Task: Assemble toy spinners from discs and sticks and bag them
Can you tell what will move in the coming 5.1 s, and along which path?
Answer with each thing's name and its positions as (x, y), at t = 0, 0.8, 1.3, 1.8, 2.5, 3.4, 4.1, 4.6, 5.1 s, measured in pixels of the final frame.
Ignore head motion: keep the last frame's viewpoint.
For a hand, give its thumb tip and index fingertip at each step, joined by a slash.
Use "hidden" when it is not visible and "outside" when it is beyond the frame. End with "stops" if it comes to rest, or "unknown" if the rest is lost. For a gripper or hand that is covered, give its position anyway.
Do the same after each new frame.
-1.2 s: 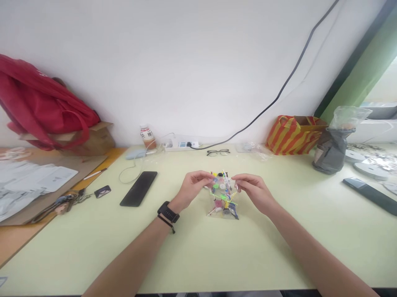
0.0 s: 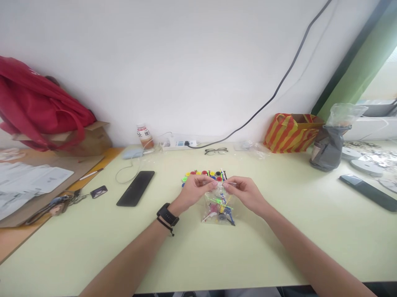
clear plastic bag of colorful spinners: (218, 205) (218, 209) (219, 201) (218, 201) (220, 199) (219, 194) stops
left hand: (219, 184)/(219, 186) (219, 187)/(220, 186) (216, 184)/(215, 184) (214, 182)/(212, 181) stops
right hand: (224, 185)/(222, 188) (225, 187)/(225, 189) (226, 185)/(224, 183) (226, 186)/(223, 182) (229, 180)/(225, 180) (231, 180)/(228, 179) (228, 181)/(228, 183) stops

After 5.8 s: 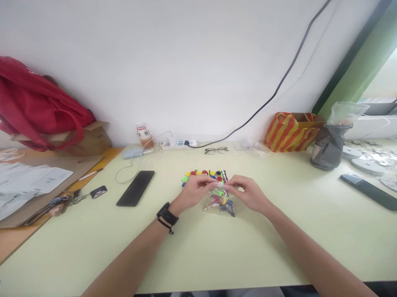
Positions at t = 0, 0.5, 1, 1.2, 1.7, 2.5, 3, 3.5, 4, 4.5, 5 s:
clear plastic bag of colorful spinners: (220, 200) (224, 211) (263, 181) (272, 174) (275, 169) stops
white disc: hidden (220, 184) (220, 184) (220, 184) (220, 184) (220, 185) (216, 189) (217, 190) (218, 190) (217, 192) (217, 194)
white stick: hidden (225, 179) (225, 179) (225, 179) (225, 179) (227, 176) (227, 179) (230, 180) (214, 188) (217, 195) (217, 193)
left hand: (219, 185)/(220, 185) (221, 194)/(217, 200) (221, 193)/(214, 200) (213, 184)/(211, 189) (216, 189)/(220, 182) (219, 189)/(222, 185) (223, 192)/(221, 187) (222, 195)/(222, 190) (221, 202)/(224, 188) (222, 198)/(223, 192) (220, 198)/(220, 197)
right hand: (225, 187)/(224, 191) (229, 195)/(231, 202) unknown

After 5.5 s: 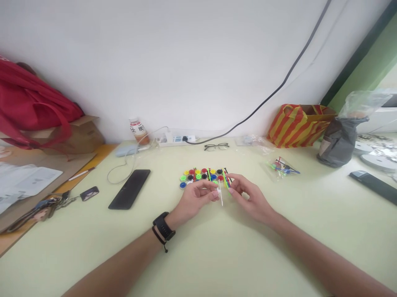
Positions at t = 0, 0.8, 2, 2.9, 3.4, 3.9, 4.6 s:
white stick: (221, 193) (223, 198) (221, 194) (221, 195) (221, 194) (221, 195) (225, 201)
left hand: (219, 194)/(218, 188) (221, 199)/(220, 191) (219, 196)/(218, 189) (220, 195)/(219, 189) (220, 196)/(219, 191) (220, 195)/(220, 190) (222, 205)/(221, 196)
right hand: (231, 190)/(225, 177) (224, 197)/(223, 192) (227, 198)/(230, 170) (229, 198)/(228, 175) (227, 196)/(234, 202) (228, 200)/(226, 178) (225, 197)/(227, 206)

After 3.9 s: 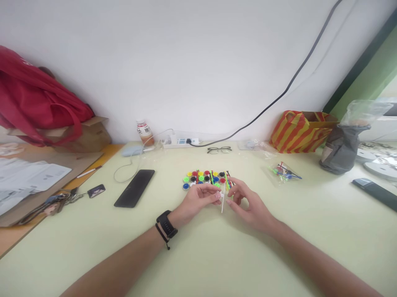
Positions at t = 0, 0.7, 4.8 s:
white disc: (221, 196) (225, 200) (249, 179)
white stick: (223, 197) (227, 203) (250, 178)
left hand: (222, 197)/(222, 192) (225, 206)/(223, 198) unknown
right hand: (230, 203)/(229, 180) (227, 199)/(230, 208) (245, 181)/(243, 183)

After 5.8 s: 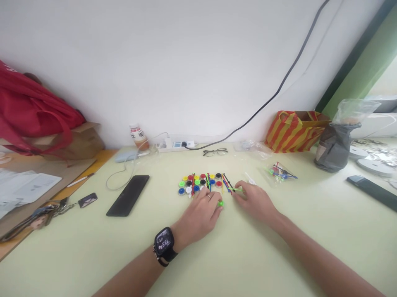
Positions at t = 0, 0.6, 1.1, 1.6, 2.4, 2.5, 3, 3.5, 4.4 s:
green disc: (221, 204) (217, 201) (215, 195) (220, 199) (220, 205) (223, 206) (221, 199) stops
green stick: (234, 190) (232, 188) (229, 186) (216, 202) (222, 203) (222, 210) (223, 203) (223, 204) (220, 207)
left hand: (219, 207)/(221, 207) (220, 205)/(218, 203) (222, 203)/(218, 193) (223, 204)/(225, 198) (220, 212)/(222, 210) (223, 211)/(223, 208) (220, 202)/(218, 196) stops
right hand: (235, 194)/(235, 192) (239, 186)/(239, 191) (236, 188)/(229, 186) (227, 202)/(225, 200) (226, 199)/(224, 197) (228, 196)/(226, 190) (235, 196)/(233, 188) (226, 203)/(227, 202) (225, 205)/(228, 206)

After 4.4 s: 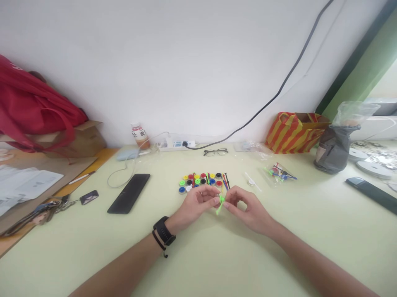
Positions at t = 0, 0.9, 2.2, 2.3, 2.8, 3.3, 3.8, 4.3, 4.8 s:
green disc: (222, 199) (245, 180) hidden hidden hidden (246, 181) (246, 181) (246, 181) hidden
green stick: (220, 205) (244, 180) hidden hidden hidden (247, 181) (247, 181) (247, 181) hidden
red stick: (226, 182) (226, 182) (226, 182) (228, 185) (230, 181) (235, 188) (236, 193) (230, 193) (227, 202)
red disc: (219, 183) (219, 183) (219, 183) (219, 183) (219, 183) (219, 183) (219, 183) (219, 187) (217, 202)
left hand: (221, 200)/(221, 195) (220, 202)/(220, 201) (216, 203)/(221, 195) (220, 208)/(225, 196) (226, 219)/(230, 201) (218, 206)/(222, 200) (214, 200)/(217, 199) (213, 199)/(217, 192) (217, 207)/(219, 204)
right hand: (225, 203)/(228, 205) (243, 188)/(247, 196) (230, 185)/(226, 187) (231, 184)/(227, 187) (237, 178)/(235, 182) (231, 186)/(224, 184) (230, 188)/(223, 186) (229, 192)/(224, 195) (229, 195)/(227, 201)

